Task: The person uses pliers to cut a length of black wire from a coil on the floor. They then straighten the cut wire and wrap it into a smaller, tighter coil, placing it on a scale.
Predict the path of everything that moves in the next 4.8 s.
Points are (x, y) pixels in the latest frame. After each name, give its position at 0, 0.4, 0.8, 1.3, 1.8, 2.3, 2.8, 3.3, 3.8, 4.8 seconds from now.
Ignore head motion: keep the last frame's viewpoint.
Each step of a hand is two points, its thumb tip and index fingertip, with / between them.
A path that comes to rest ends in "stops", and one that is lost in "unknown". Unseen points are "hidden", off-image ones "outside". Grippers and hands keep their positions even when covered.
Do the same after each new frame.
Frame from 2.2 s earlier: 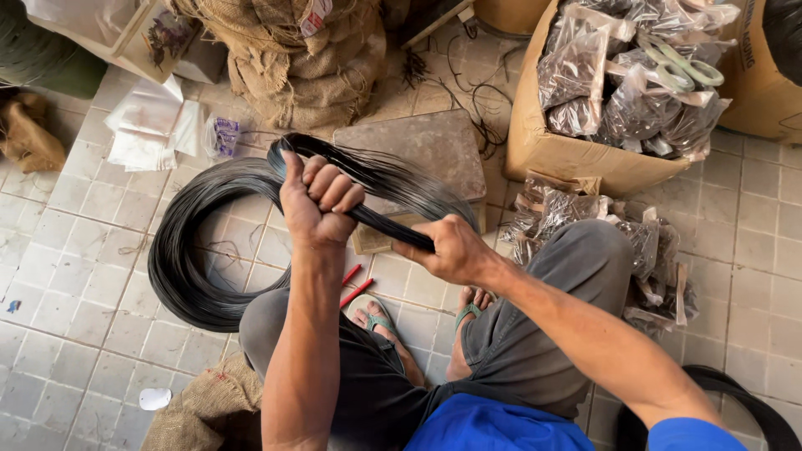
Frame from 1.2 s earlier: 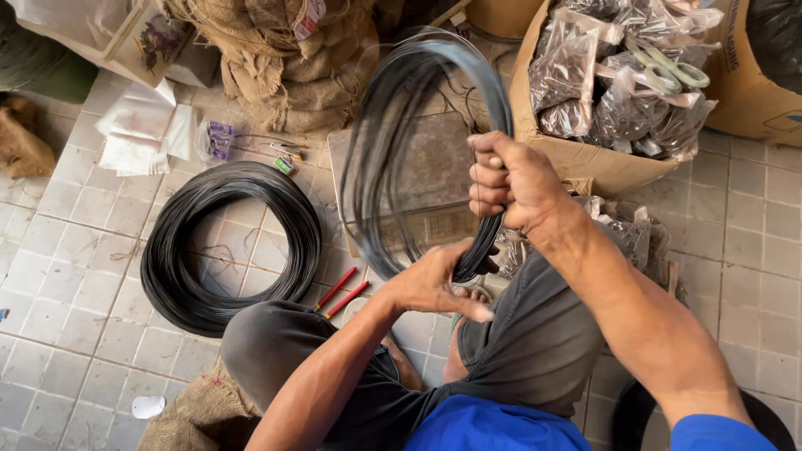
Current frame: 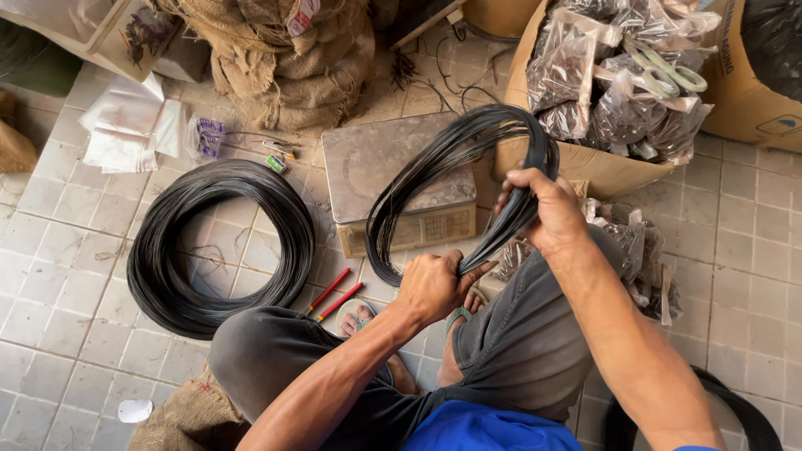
small black wire coil: (459, 194) (465, 201) (466, 194) (448, 193) (422, 216) (398, 215) (399, 217) (391, 223) (395, 215) (390, 214)
left hand: (486, 266)/(452, 277) (495, 275)/(464, 285) (497, 264)/(465, 271) (480, 248)/(444, 248) (429, 169)/(407, 195) (420, 163)/(398, 200) (409, 171)/(392, 197) (421, 153)/(397, 190) (420, 132)/(409, 167) (403, 129)/(401, 135)
right hand: (509, 175)/(517, 168) (512, 191)/(547, 162) (494, 198)/(474, 184) (444, 214)/(451, 198) (449, 213)/(432, 179) (424, 182)/(421, 176) (422, 176)/(423, 183) (436, 194)/(429, 182) (423, 185)/(422, 162) (417, 169)/(423, 157)

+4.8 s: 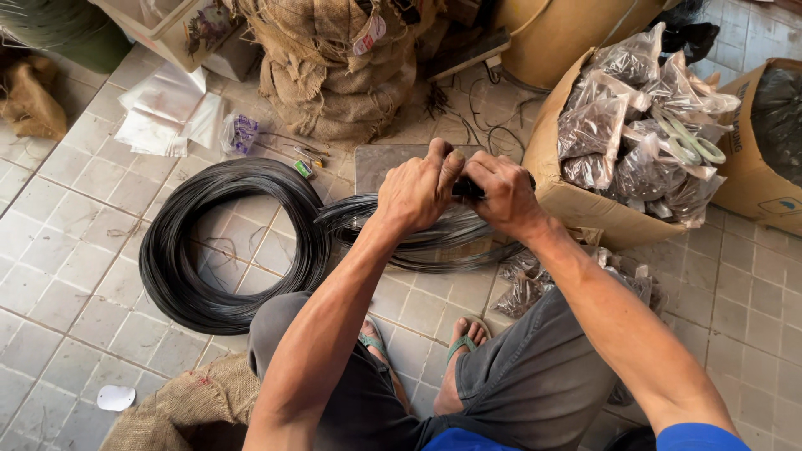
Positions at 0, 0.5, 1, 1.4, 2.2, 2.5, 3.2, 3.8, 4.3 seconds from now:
left hand: (460, 152)/(449, 158) (447, 153)/(452, 130) (455, 157)/(448, 130) (460, 151)/(450, 122) (450, 150)/(442, 114) (456, 151)/(451, 115) (448, 150)/(439, 113) (459, 156)/(453, 119) (456, 155)/(450, 124)
right hand: (455, 192)/(464, 181) (441, 174)/(450, 157) (448, 175)/(456, 181) (456, 197)/(467, 185) (440, 203)/(450, 186) (453, 201)/(467, 182) (448, 177)/(457, 192) (453, 171)/(458, 172) (472, 214)/(468, 199)

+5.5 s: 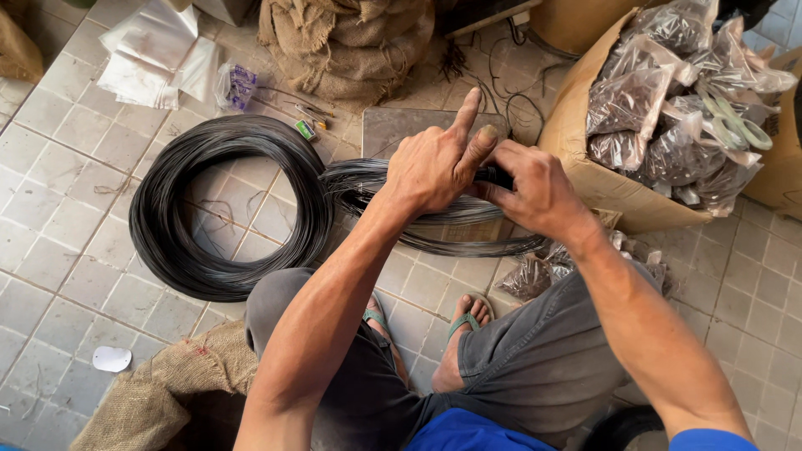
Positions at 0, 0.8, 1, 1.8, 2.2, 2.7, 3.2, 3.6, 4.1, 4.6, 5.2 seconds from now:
small black wire coil: (439, 210) (440, 210) (440, 200) (467, 213) (518, 190) (530, 195) (497, 201) (483, 207) (478, 207) (478, 207) (457, 194)
left hand: (492, 132)/(479, 95) (498, 134)/(482, 101) (489, 127)/(462, 160) (461, 139)/(429, 86) (544, 345)/(563, 222) (544, 260)/(540, 289) (522, 203)/(513, 256) (485, 170)/(498, 220) (481, 162)/(506, 215) (495, 153)/(507, 195) (428, 121)/(460, 159)
right hand: (464, 183)/(479, 171) (476, 190)/(480, 164) (550, 167)/(555, 99) (522, 191)/(530, 197) (577, 137)/(589, 154) (567, 71)/(571, 83) (571, 125)/(511, 148) (517, 203)/(509, 166) (485, 153)/(479, 160) (523, 183)/(524, 153) (495, 346)/(486, 326)

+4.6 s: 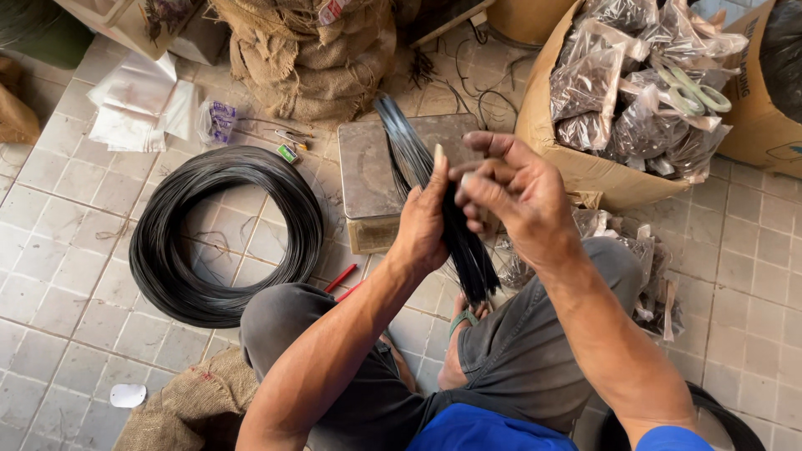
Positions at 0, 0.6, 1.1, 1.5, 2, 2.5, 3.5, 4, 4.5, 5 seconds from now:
small black wire coil: (439, 203) (420, 194) (425, 185) (425, 169) (496, 204) (477, 193) (440, 165) (421, 168) (440, 161) (441, 161)
left hand: (446, 150)/(465, 189) (382, 129)/(418, 160) (392, 117)/(428, 147) (374, 102)/(451, 102) (461, 272)/(520, 316) (494, 243)/(459, 280) (466, 176)/(411, 193) (436, 194)/(388, 201) (404, 176)/(384, 171) (443, 181)/(417, 133)
right hand: (466, 176)/(469, 147) (471, 333)/(463, 315) (475, 282)/(480, 286) (477, 222)/(471, 245) (557, 65)/(546, 80) (575, 73)/(565, 87) (527, 154)/(519, 107) (463, 146)/(476, 141) (496, 131)/(511, 136) (485, 127)/(503, 139)

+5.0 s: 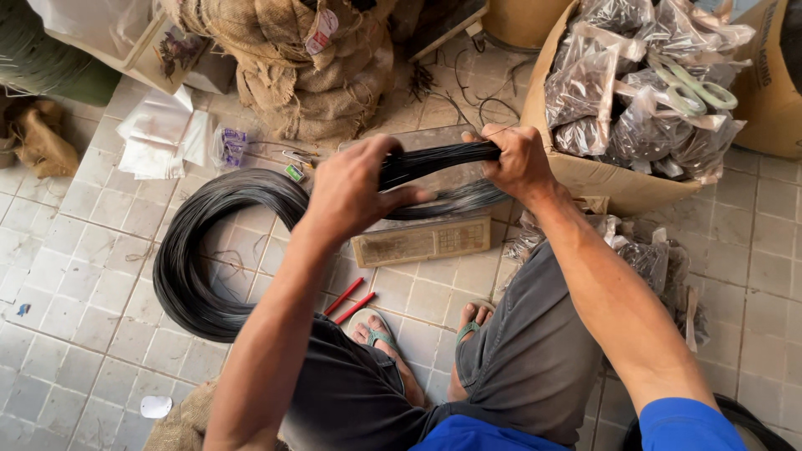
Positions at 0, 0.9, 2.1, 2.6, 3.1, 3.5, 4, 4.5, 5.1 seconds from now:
small black wire coil: (426, 179) (423, 182) (416, 173) (431, 200) (429, 193) (420, 188) (427, 199) (424, 183) (425, 191)
left hand: (425, 200)/(399, 154) (434, 174)/(408, 171) (425, 160)/(420, 148) (453, 203)/(443, 167) (460, 195)/(430, 186) (453, 186)/(422, 177) (460, 205)/(436, 187) (452, 173)/(424, 179) (451, 191)/(428, 178)
right hand: (470, 142)/(489, 153) (445, 89)/(451, 108) (455, 221)/(442, 223) (434, 171)/(450, 163) (442, 217)/(447, 227) (434, 247)/(422, 261) (448, 153)/(476, 133) (397, 225)/(391, 227) (457, 132)/(470, 115)

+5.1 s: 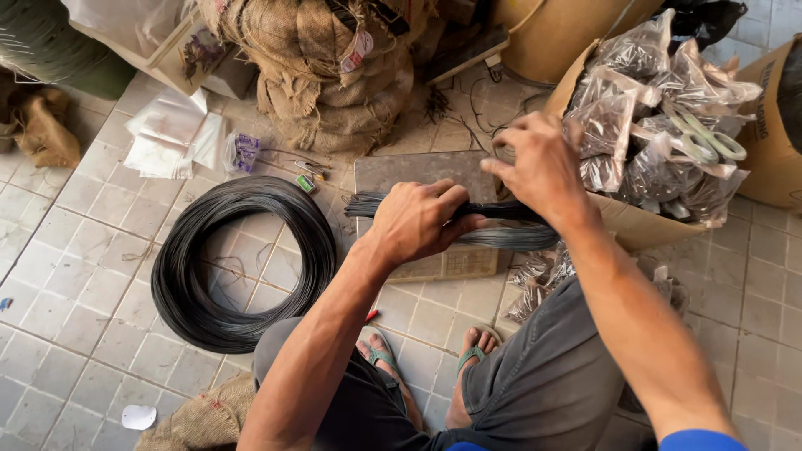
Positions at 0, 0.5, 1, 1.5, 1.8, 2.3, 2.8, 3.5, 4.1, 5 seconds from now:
small black wire coil: (456, 219) (454, 205) (455, 215) (455, 207) (464, 221) (462, 212) (467, 218) (463, 221) (472, 221) (476, 223)
left hand: (483, 221)/(460, 206) (482, 204)/(462, 206) (478, 210)/(481, 186) (474, 204)/(456, 202) (482, 221)/(479, 173) (480, 206)/(451, 206) (468, 191)/(468, 144) (468, 196)/(470, 161) (470, 179)/(471, 145) (483, 182)/(483, 146)
right hand: (484, 162)/(497, 146) (450, 241)/(448, 236) (477, 167)/(494, 152) (447, 245)/(447, 244) (503, 186)/(521, 174) (481, 239)/(479, 230) (464, 175)/(495, 147) (462, 233)/(472, 202) (466, 194)/(472, 203) (483, 186)/(488, 187)

